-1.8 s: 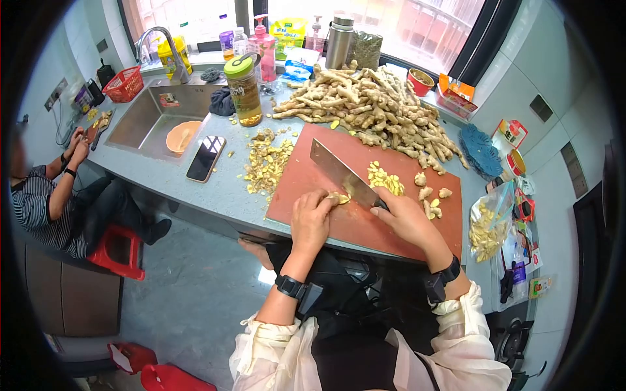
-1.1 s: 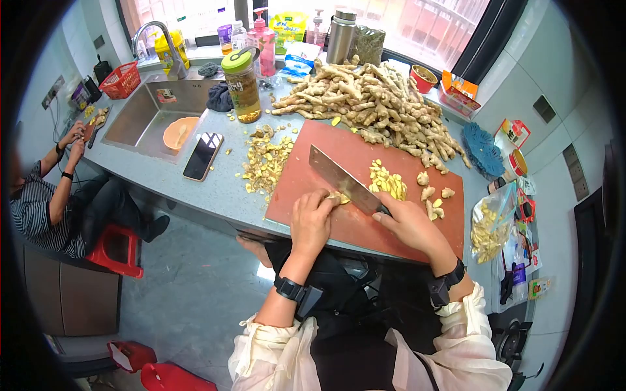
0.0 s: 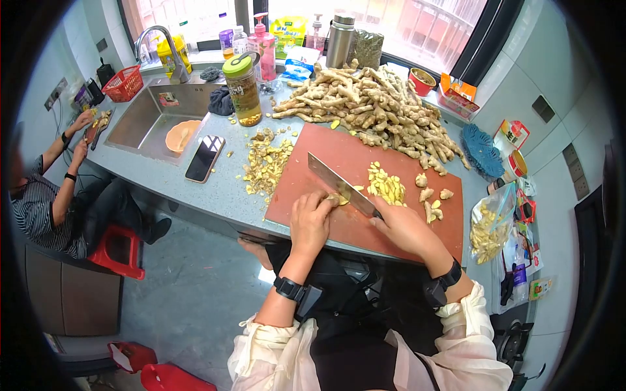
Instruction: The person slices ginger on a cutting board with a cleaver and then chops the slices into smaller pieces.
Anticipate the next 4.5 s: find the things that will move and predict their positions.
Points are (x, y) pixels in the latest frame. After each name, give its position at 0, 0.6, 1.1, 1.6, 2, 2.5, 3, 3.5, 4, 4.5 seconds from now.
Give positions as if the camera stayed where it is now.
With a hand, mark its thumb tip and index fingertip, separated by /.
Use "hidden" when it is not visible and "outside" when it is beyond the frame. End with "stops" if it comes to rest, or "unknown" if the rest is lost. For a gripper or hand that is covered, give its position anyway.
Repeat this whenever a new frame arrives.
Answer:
steel cleaver with black handle: (347, 189) (347, 183) (349, 188) (344, 180) (345, 186) (337, 181) (331, 178) (352, 185) (343, 185) (349, 190)
right hand: (372, 221)/(378, 208) (366, 214)/(369, 198) (373, 220)/(379, 206) (365, 213)/(369, 197) (370, 218)/(376, 205) (357, 214)/(367, 202) (351, 210)/(359, 198) (375, 219)/(378, 201) (365, 218)/(372, 204) (371, 223)/(378, 209)

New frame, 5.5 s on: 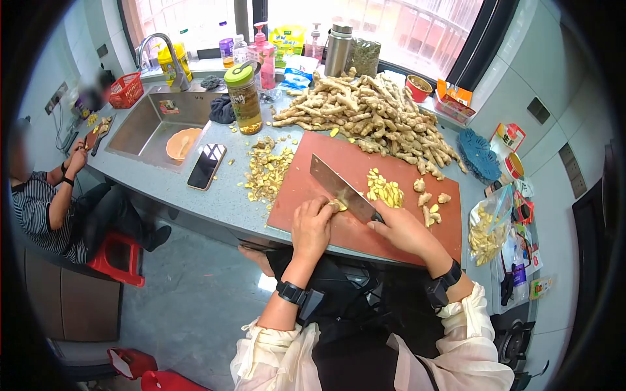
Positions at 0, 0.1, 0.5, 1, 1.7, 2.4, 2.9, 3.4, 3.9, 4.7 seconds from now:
steel cleaver with black handle: (348, 194) (348, 193) (337, 188) (366, 189) stops
right hand: (371, 226)/(376, 212) (370, 225)/(375, 212) (357, 220)/(364, 206) (372, 220)/(370, 209) (373, 225)/(374, 214) stops

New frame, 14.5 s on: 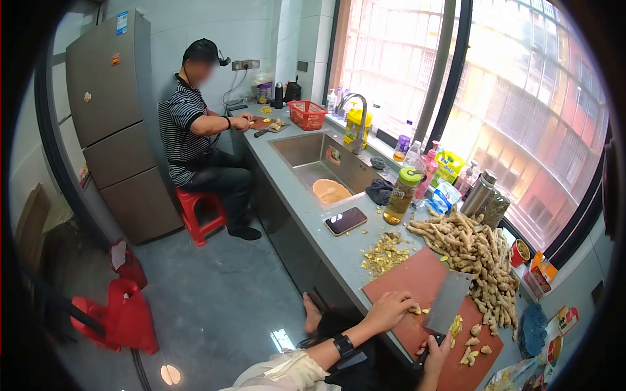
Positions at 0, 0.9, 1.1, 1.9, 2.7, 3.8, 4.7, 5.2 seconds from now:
left hand: (407, 309)/(415, 306) (409, 310)/(413, 307) (410, 310)/(415, 306) (419, 313)/(422, 310) stops
right hand: (430, 336)/(441, 325) (430, 335)/(438, 326) (433, 336)/(437, 328) (447, 339)/(449, 332) (441, 341)/(449, 334) (441, 347)/(449, 338) (435, 354)/(444, 346) (445, 352)/(453, 343)

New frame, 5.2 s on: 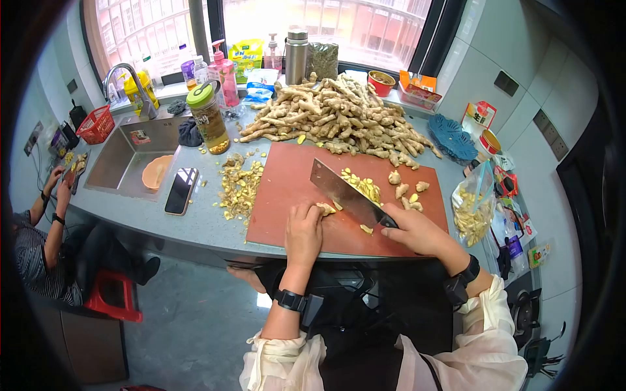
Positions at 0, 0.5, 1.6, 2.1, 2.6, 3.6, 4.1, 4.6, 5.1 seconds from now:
steel cleaver with black handle: (353, 198) (345, 206) (339, 202) (327, 195) (323, 192) (340, 201) (335, 200) (342, 209) (349, 183)
right hand: (384, 233)/(384, 217) (374, 236)/(376, 221) (372, 234)/(376, 219) (354, 228)/(358, 213) (349, 223)/(353, 212) (368, 234)/(372, 219) (365, 232)/(370, 220) (372, 242)/(376, 228) (368, 215)/(364, 198)

